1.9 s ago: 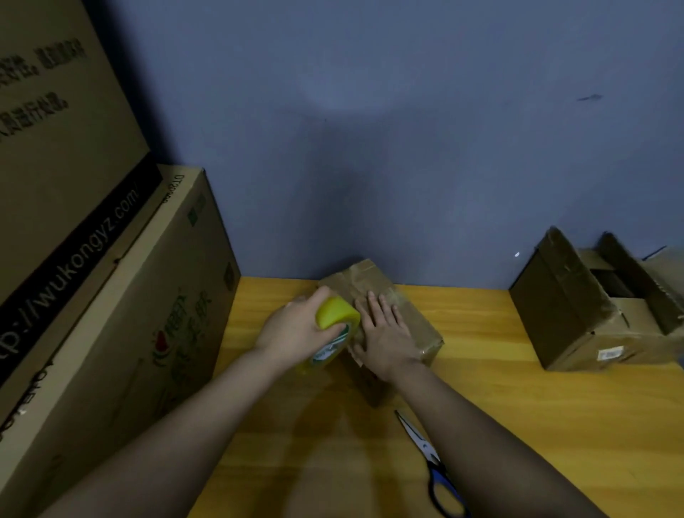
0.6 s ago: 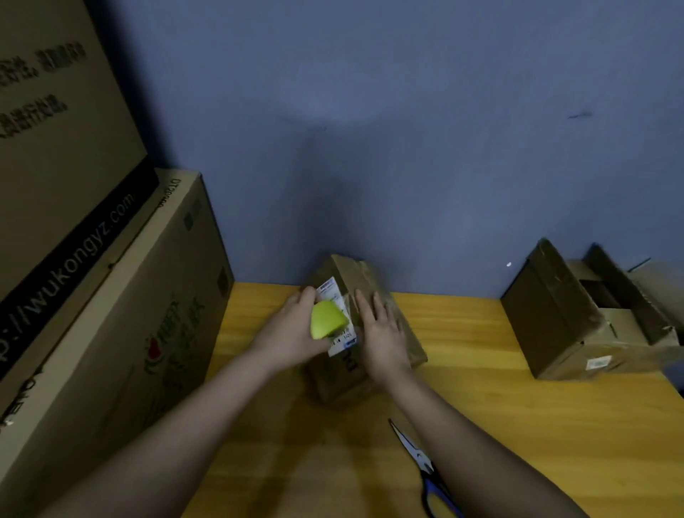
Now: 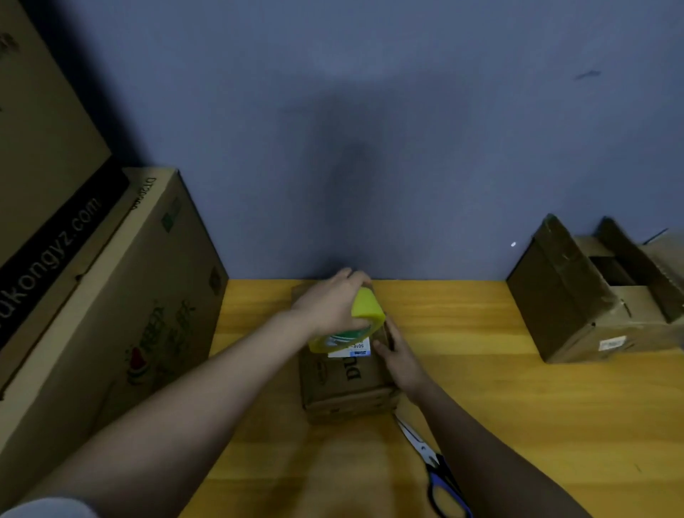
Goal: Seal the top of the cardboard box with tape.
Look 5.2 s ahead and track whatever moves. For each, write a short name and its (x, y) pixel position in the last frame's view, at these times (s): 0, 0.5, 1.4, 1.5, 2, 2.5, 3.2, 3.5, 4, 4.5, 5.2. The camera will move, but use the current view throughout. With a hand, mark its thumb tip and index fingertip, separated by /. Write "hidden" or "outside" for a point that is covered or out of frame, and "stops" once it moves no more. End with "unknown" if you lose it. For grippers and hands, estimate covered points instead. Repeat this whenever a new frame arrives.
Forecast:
yellowish roll of packing tape: (347, 323) (357, 314) (347, 316) (349, 316) (352, 317) (307, 331) (295, 328) (289, 322) (307, 320) (287, 324) (248, 344)
left hand: (372, 320)/(371, 275) (362, 318)/(373, 273) (364, 313)/(359, 270) (364, 316)/(357, 270) (367, 315)/(364, 271) (332, 320)/(335, 285) (325, 319)/(323, 278) (299, 327)/(284, 291) (313, 327)/(304, 287) (307, 313)/(301, 277) (281, 336)/(280, 302)
right hand: (373, 339)/(382, 312) (374, 339)/(375, 316) (356, 346)/(373, 322) (351, 356)/(369, 318) (350, 355)/(368, 315) (352, 358)/(365, 310) (310, 363)/(338, 318) (306, 367)/(335, 321) (303, 374)/(325, 324) (304, 375)/(324, 321) (303, 380)/(322, 322)

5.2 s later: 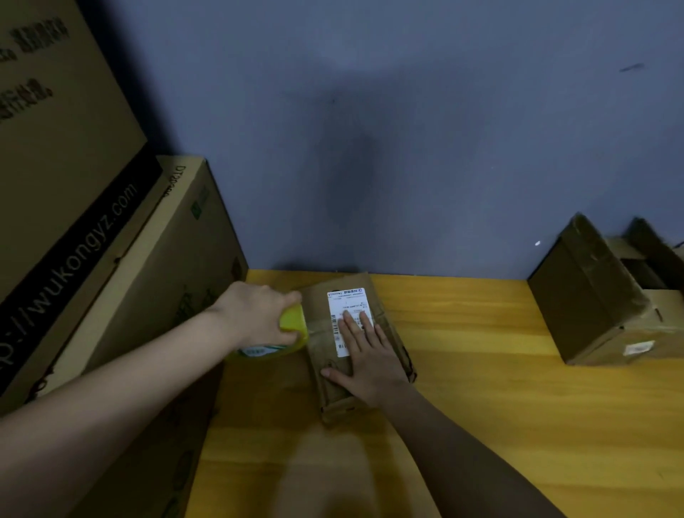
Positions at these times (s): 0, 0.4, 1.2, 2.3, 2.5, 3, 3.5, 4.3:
cardboard box with white shipping label: (357, 345) (353, 345) (356, 334) (365, 356) (361, 356) (360, 355) (357, 342) (361, 331)
yellowish roll of packing tape: (273, 332) (269, 342) (275, 353) (375, 295) (371, 296) (337, 312) (280, 349) (295, 352)
left hand: (306, 326)/(304, 292) (296, 334)/(289, 300) (289, 350)/(269, 331) (383, 294)/(385, 240) (384, 291)/(396, 252) (373, 294)/(386, 266) (310, 333)/(324, 306) (319, 338)/(326, 301)
right hand: (325, 370)/(343, 314) (311, 353)/(332, 330) (323, 360)/(320, 315) (386, 327)/(389, 301) (384, 326)/(384, 303) (389, 321)/(388, 297) (382, 322)/(382, 297) (316, 351)/(343, 291)

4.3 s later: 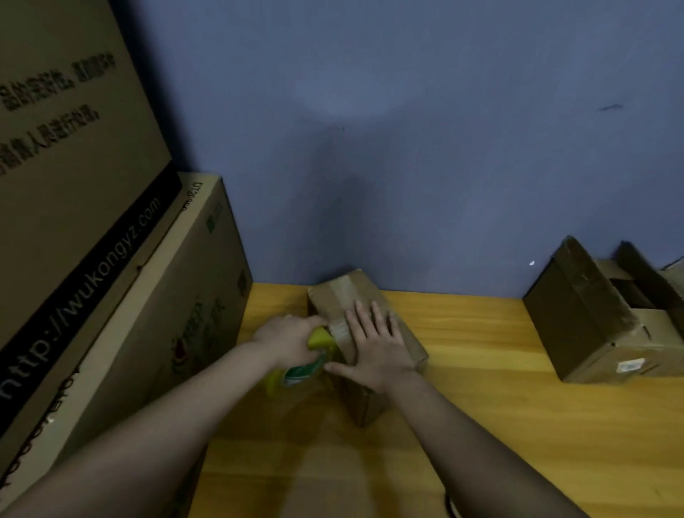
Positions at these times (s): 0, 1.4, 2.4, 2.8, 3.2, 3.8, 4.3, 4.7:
cardboard box with white shipping label: (366, 343) (388, 321) (388, 319) stops
yellowish roll of packing tape: (302, 361) (341, 386) (351, 386) (356, 381) (368, 386) (365, 386) (363, 390) (360, 391)
blue-handled scissors: (447, 468) (447, 468) (447, 468) (447, 468) (447, 468) (454, 471) (460, 423) (433, 387)
left hand: (326, 348)/(332, 313) (361, 357)/(358, 374) (359, 366)/(362, 379) (362, 360)/(363, 372) (370, 362)/(365, 371) (377, 360)/(362, 367) (367, 364)/(354, 370) (363, 365)/(355, 370)
right hand: (323, 360)/(349, 303) (365, 321)/(369, 293) (364, 324)/(368, 295) (375, 325)/(377, 301) (377, 324)/(372, 286) (453, 482)/(474, 467) (454, 442)/(464, 432) (419, 398)/(440, 390)

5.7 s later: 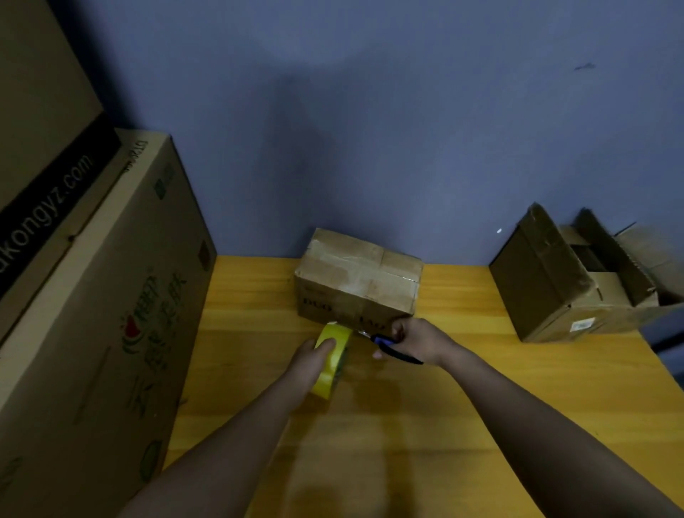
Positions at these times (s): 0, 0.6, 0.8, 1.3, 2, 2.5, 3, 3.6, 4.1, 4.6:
cardboard box with white shipping label: (358, 282) (358, 282) (358, 282) (358, 282) (358, 282) (357, 286) (359, 283) (356, 300) stops
yellowish roll of packing tape: (330, 361) (321, 377) (317, 393) (305, 426) (290, 438) stops
blue-handled scissors: (382, 342) (380, 380) (383, 414) (368, 439) (356, 454) (356, 444) stops
left hand: (335, 335)/(328, 340) (327, 373)/(323, 370) (331, 413)/(324, 395) (314, 460)/(316, 422) (302, 484)/(305, 441) (344, 315)/(337, 269) (354, 297)/(352, 260) (345, 326)/(347, 287) (353, 270)/(350, 243) (340, 269)/(296, 241)
right hand: (371, 357)/(397, 347) (378, 395)/(394, 389) (384, 430)/(397, 419) (369, 455)/(386, 435) (346, 478)/(359, 453) (359, 301)/(365, 265) (353, 295)/(366, 274) (358, 324)/(357, 280) (361, 272)/(372, 251) (375, 275)/(424, 268)

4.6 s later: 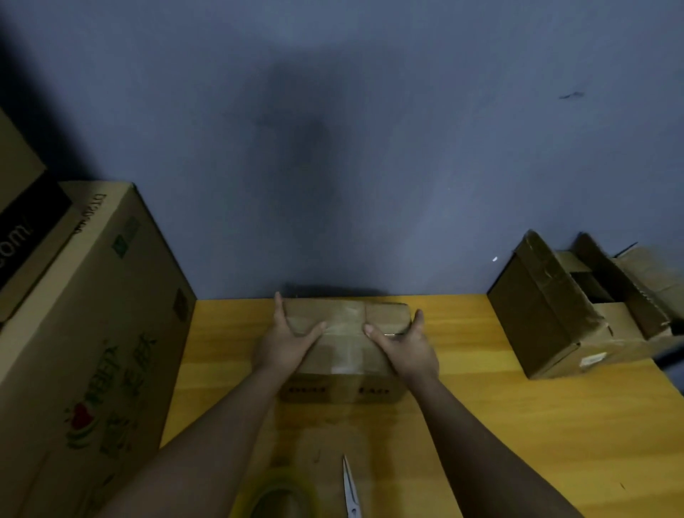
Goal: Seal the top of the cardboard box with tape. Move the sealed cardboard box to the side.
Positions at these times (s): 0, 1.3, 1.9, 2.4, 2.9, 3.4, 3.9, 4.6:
cardboard box with white shipping label: (343, 348) (347, 348) (351, 349) (352, 344) (348, 329) (247, 328) (220, 321) (207, 319)
left hand: (326, 320)/(277, 289) (353, 328)/(347, 295) (362, 346)/(360, 304) (347, 348)/(311, 364) (340, 358)/(311, 345) (216, 352)/(193, 359) (177, 341)/(178, 356) (318, 332)/(322, 343)
right hand: (365, 325)/(418, 310) (357, 332)/(364, 297) (373, 317)/(393, 290) (395, 323)/(418, 335) (371, 352)/(372, 347) (253, 342)/(262, 339) (218, 332)/(227, 329) (380, 327)/(370, 335)

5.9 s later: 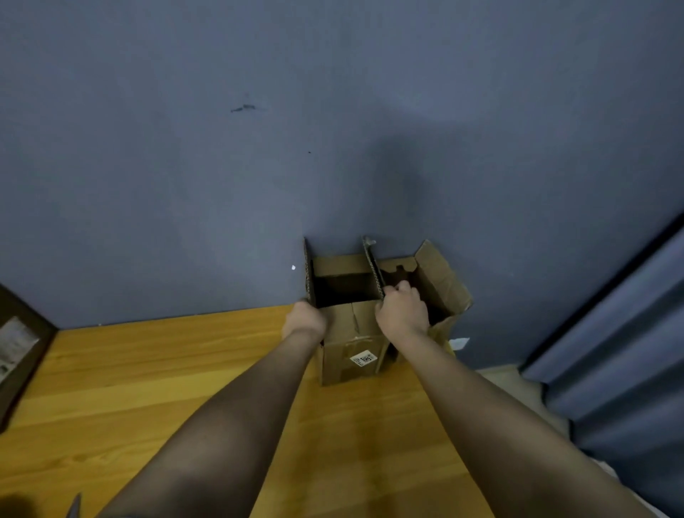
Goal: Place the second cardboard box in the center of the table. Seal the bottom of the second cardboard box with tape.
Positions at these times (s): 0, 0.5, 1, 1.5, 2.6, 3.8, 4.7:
open cardboard box with diamond sticker: (346, 315) (307, 314) (206, 333) (84, 368) (54, 404) (44, 407) (31, 408)
left hand: (314, 311)/(313, 307) (254, 318)/(255, 314) (118, 341)/(128, 333) outside outside outside outside
right hand: (378, 297)/(384, 288) (353, 288)/(351, 290) (234, 311)/(248, 303) (82, 365)/(106, 354) outside/(18, 392) outside outside

